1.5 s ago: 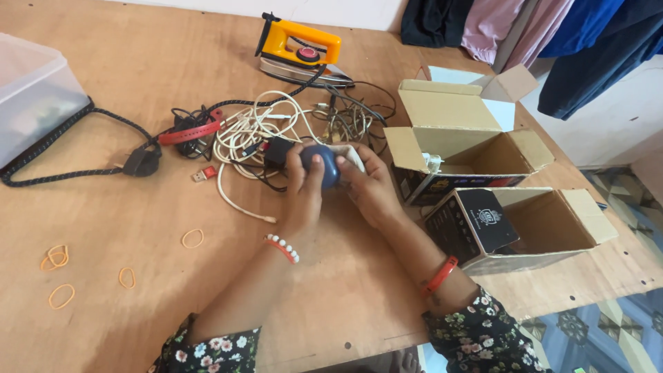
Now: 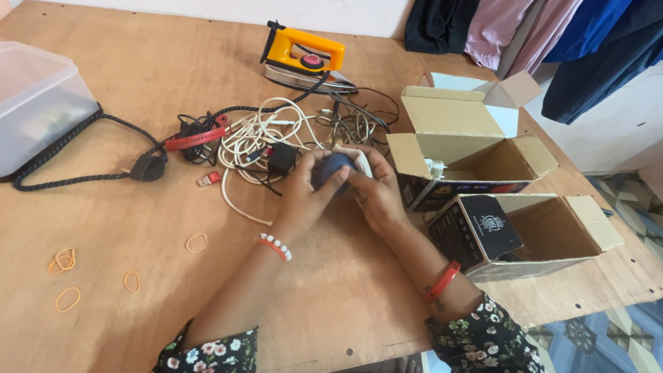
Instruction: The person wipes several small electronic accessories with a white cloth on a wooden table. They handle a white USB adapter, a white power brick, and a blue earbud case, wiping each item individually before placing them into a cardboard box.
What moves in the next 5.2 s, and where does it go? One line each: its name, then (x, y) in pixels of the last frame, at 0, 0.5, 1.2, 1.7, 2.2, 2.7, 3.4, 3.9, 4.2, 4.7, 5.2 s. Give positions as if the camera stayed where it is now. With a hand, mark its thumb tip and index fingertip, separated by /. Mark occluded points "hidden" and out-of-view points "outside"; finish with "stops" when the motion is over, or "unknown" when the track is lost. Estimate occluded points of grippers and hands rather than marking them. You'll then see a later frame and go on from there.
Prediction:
blue earbud case: (333, 171) (329, 172) (328, 169) (324, 155) (320, 164) (325, 164) (310, 156) (324, 174) (320, 179) (326, 194) (339, 200)
white cloth: (357, 161) (361, 177) (367, 170) (360, 178) (365, 175) (363, 180) (357, 183) (354, 181) (363, 180) (341, 166) (357, 156)
blue earbud: hidden hidden hidden (328, 160) (341, 158) (298, 257) stops
blue earbud: hidden hidden hidden (314, 160) (312, 172) (318, 172) (333, 200) (327, 211) stops
left hand: (346, 173)/(332, 156) (337, 178)/(323, 139) (333, 190)/(326, 152) (330, 179)/(317, 151) (329, 189)/(316, 160) (326, 190)/(322, 160) (319, 164)/(312, 148) (308, 157)/(325, 157) (307, 159)/(321, 156) (333, 174)/(332, 167) (339, 180)/(337, 179)
right hand: (348, 170)/(348, 150) (366, 158)/(360, 156) (352, 167)/(350, 158) (344, 169)/(341, 159) (346, 166)/(342, 157) (335, 181)/(338, 174) (339, 195)/(333, 193) (331, 178)/(338, 167) (350, 161)/(349, 174) (344, 180)/(345, 144) (360, 157)/(353, 160)

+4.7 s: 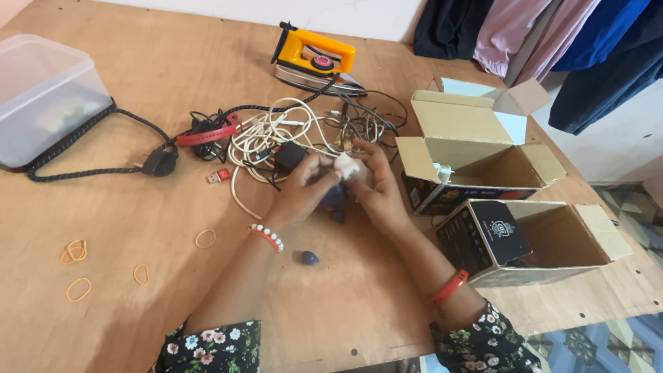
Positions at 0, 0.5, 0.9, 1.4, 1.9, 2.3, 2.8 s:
blue earbud case: (333, 194) (345, 201) (314, 172) (329, 183) (325, 181) (327, 172) (337, 179)
white cloth: (348, 167) (364, 157) (353, 165) (352, 156) (344, 165) (357, 167) (367, 159)
left hand: (340, 175)/(339, 168) (346, 180)/(344, 179) (300, 156)/(311, 152) (320, 163)/(329, 166) (318, 154)/(324, 159) (332, 161)/(332, 157) (327, 164)/(330, 141)
right hand: (350, 180)/(352, 145) (367, 158)/(360, 161) (360, 164)/(351, 154) (361, 170)/(359, 150) (349, 177)/(350, 156) (341, 180)/(342, 158) (364, 161)/(350, 156)

